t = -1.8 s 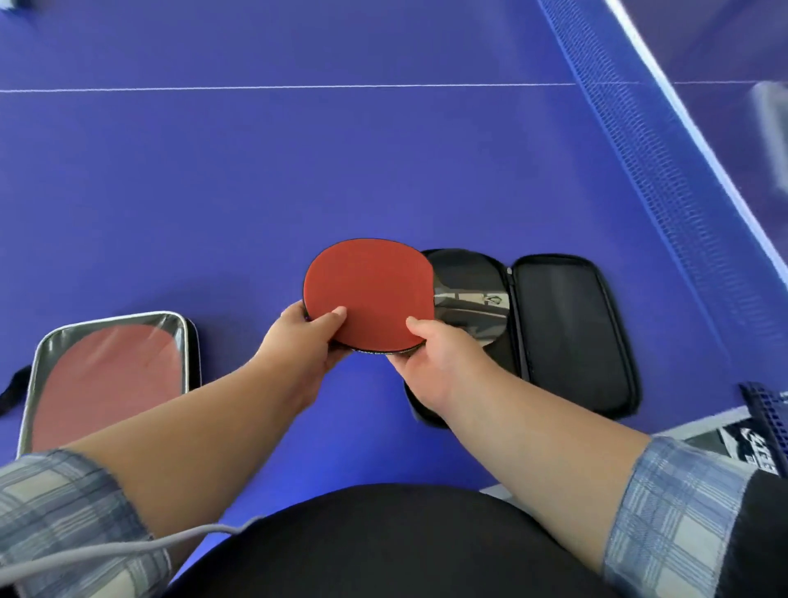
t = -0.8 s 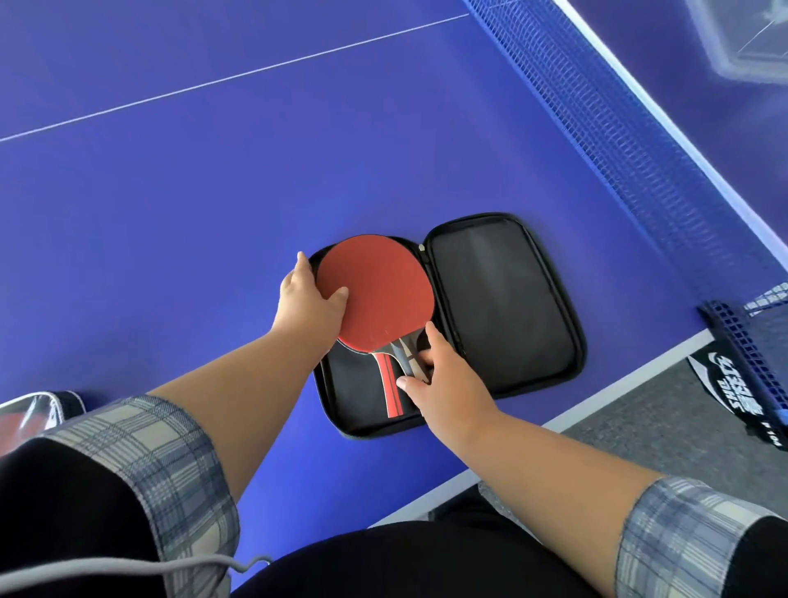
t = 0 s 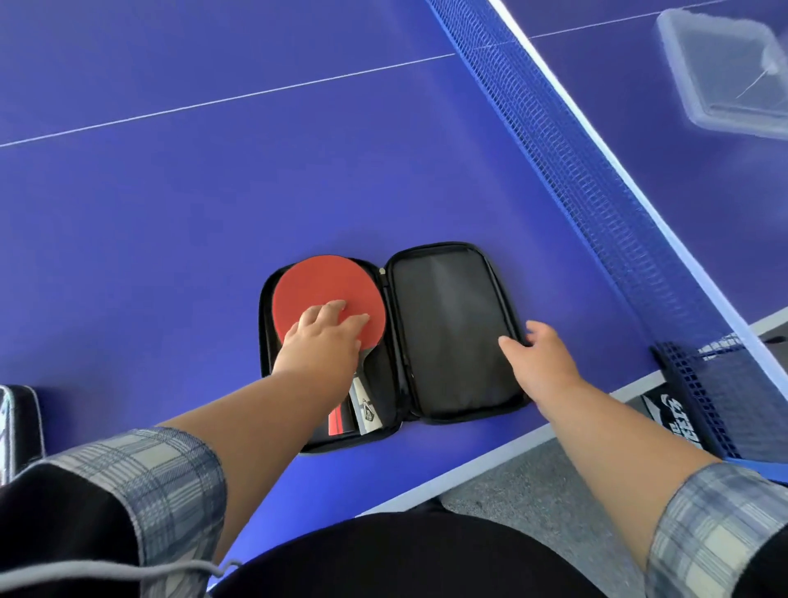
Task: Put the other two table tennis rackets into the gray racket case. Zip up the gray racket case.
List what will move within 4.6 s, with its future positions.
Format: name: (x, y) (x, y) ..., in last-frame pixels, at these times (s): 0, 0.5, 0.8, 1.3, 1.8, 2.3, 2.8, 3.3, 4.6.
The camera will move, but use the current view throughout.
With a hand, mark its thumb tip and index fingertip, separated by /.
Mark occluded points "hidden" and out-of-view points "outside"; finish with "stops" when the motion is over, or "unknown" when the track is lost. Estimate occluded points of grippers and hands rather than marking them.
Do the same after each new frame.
gray racket case: (394, 345) (377, 347) (332, 346) (333, 353) (333, 358) (333, 362) (343, 360) (348, 361) (340, 351)
left hand: (353, 335)/(364, 309) (385, 285)/(383, 290) (328, 315)/(287, 257) (263, 363)/(272, 307) (344, 303)/(330, 267) (345, 301)/(341, 270) (345, 300)/(342, 271) (345, 304)/(344, 277) (233, 342)/(242, 336)
right hand: (501, 336)/(524, 325) (431, 375)/(400, 311) (304, 382)/(319, 309) (312, 414)/(324, 340) (396, 315)/(391, 287) (389, 270)/(391, 280) (327, 239)/(328, 247) (249, 272)/(255, 279) (277, 333)/(270, 287)

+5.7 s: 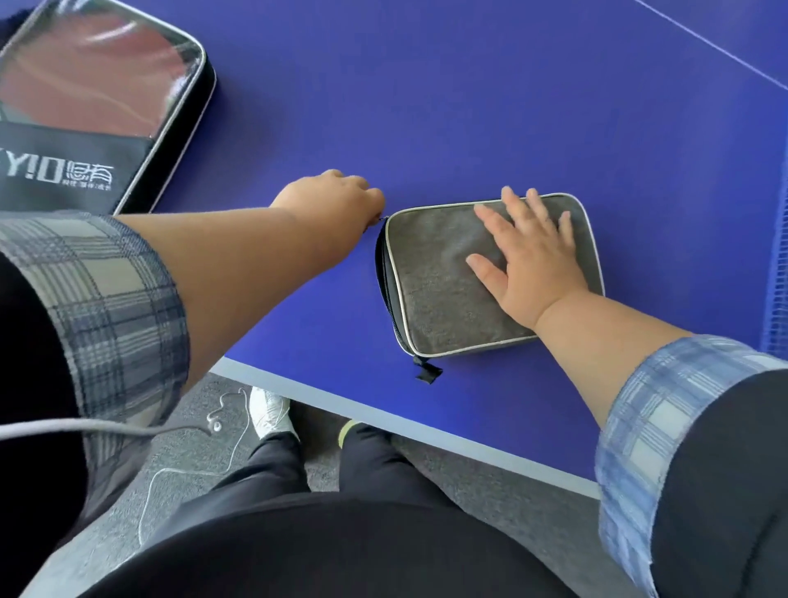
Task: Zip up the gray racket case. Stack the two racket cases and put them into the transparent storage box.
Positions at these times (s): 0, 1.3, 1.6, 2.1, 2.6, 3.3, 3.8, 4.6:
gray racket case: (492, 276) (493, 262) (471, 214) (140, 37) outside outside (55, 34) outside
left hand: (351, 213)/(372, 211) (421, 250)/(397, 247) (397, 213)/(346, 209) (32, 103)/(57, 94) outside outside outside outside
right hand: (473, 253)/(482, 210) (562, 261)/(567, 265) (542, 210)/(552, 194) (186, 50)/(197, 89) outside outside/(63, 5) (188, 50)/(194, 78) outside

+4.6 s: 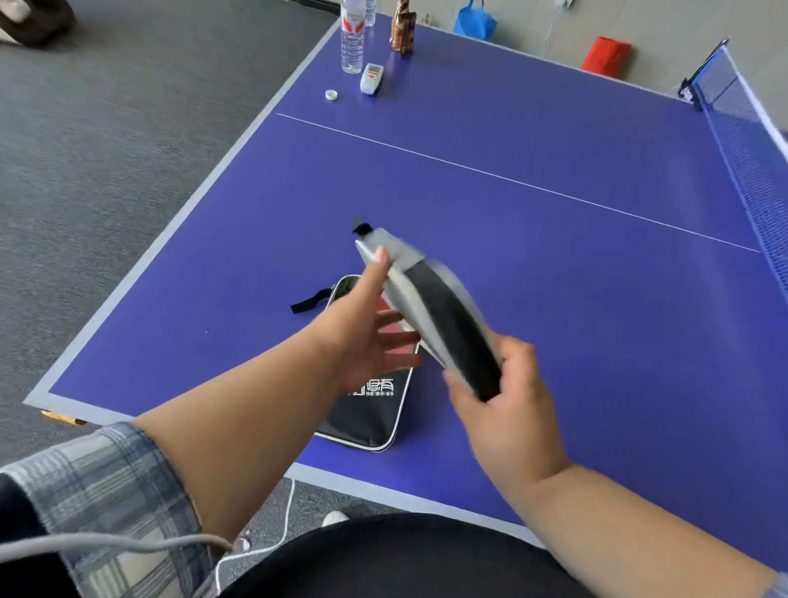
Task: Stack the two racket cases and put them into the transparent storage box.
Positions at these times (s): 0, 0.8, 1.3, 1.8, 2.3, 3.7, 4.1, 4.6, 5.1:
gray racket case: (433, 314) (371, 354) (382, 354) (581, 358) outside outside outside outside outside
black racket case with clear window: (367, 376) (367, 376) (383, 374) outside hidden hidden hidden hidden outside
left hand: (392, 253)/(413, 293) (332, 350)/(327, 317) (360, 336)/(352, 362) (545, 328)/(532, 351) outside outside outside outside outside
right hand: (441, 378)/(468, 334) (389, 385)/(403, 367) (422, 356)/(421, 362) (631, 374)/(621, 368) outside unknown

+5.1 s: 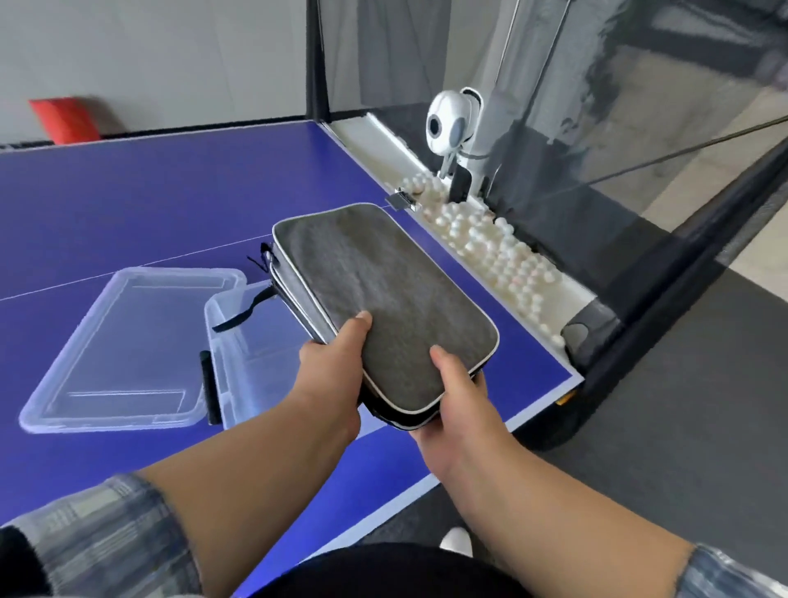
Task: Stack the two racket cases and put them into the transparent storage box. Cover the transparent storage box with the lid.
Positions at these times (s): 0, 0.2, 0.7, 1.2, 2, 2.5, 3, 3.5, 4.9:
gray racket case: (384, 303) (367, 279) (352, 330) (348, 365) (342, 358) stops
black racket case with clear window: (305, 306) (319, 331) (368, 388) (359, 417) hidden hidden hidden hidden hidden
transparent storage box lid: (138, 346) (138, 346) (138, 346) (138, 346) (138, 346) (143, 347) (115, 348) (81, 325) (335, 324)
left hand: (366, 313)/(355, 334) (299, 273)/(312, 290) (288, 356)/(289, 373) (287, 373)/(280, 388) (85, 437)/(94, 423) (118, 438)/(143, 412) (88, 425)/(104, 407) (103, 391)/(103, 367) (457, 315)/(441, 303)
right hand: (427, 349)/(446, 340) (429, 309)/(434, 291) (395, 304)/(388, 302) (393, 347)/(398, 352) (110, 356)/(120, 327) (164, 416)/(186, 419) (162, 380)/(162, 376) (142, 340)/(152, 337) (435, 280)/(430, 280)

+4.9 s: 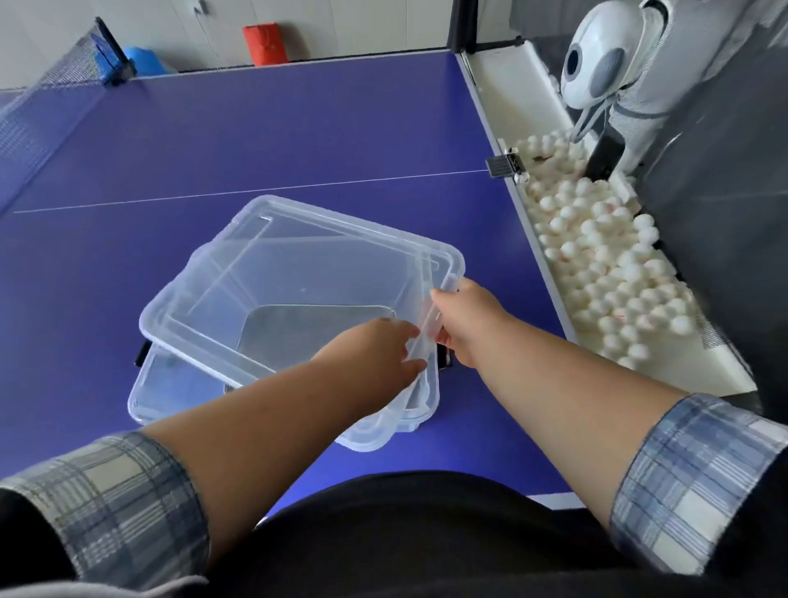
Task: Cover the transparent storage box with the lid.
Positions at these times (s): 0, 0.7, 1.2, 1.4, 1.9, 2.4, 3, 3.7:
transparent storage box lid: (308, 308) (285, 329) (284, 327) (283, 328) (284, 325) (298, 331) (326, 327) (335, 333)
left hand: (424, 356)/(421, 329) (396, 336)/(411, 297) (404, 335)/(417, 281) (409, 345)/(435, 294) (398, 336)/(419, 305) (328, 336)/(334, 296) (169, 337)/(168, 333) (178, 311)/(180, 281)
right hand: (433, 295)/(434, 290) (411, 281)/(452, 275) (398, 321)/(433, 295) (404, 335)/(445, 289) (421, 308)/(438, 291) (340, 332)/(356, 286) (173, 309)/(213, 272) (210, 296)/(219, 268)

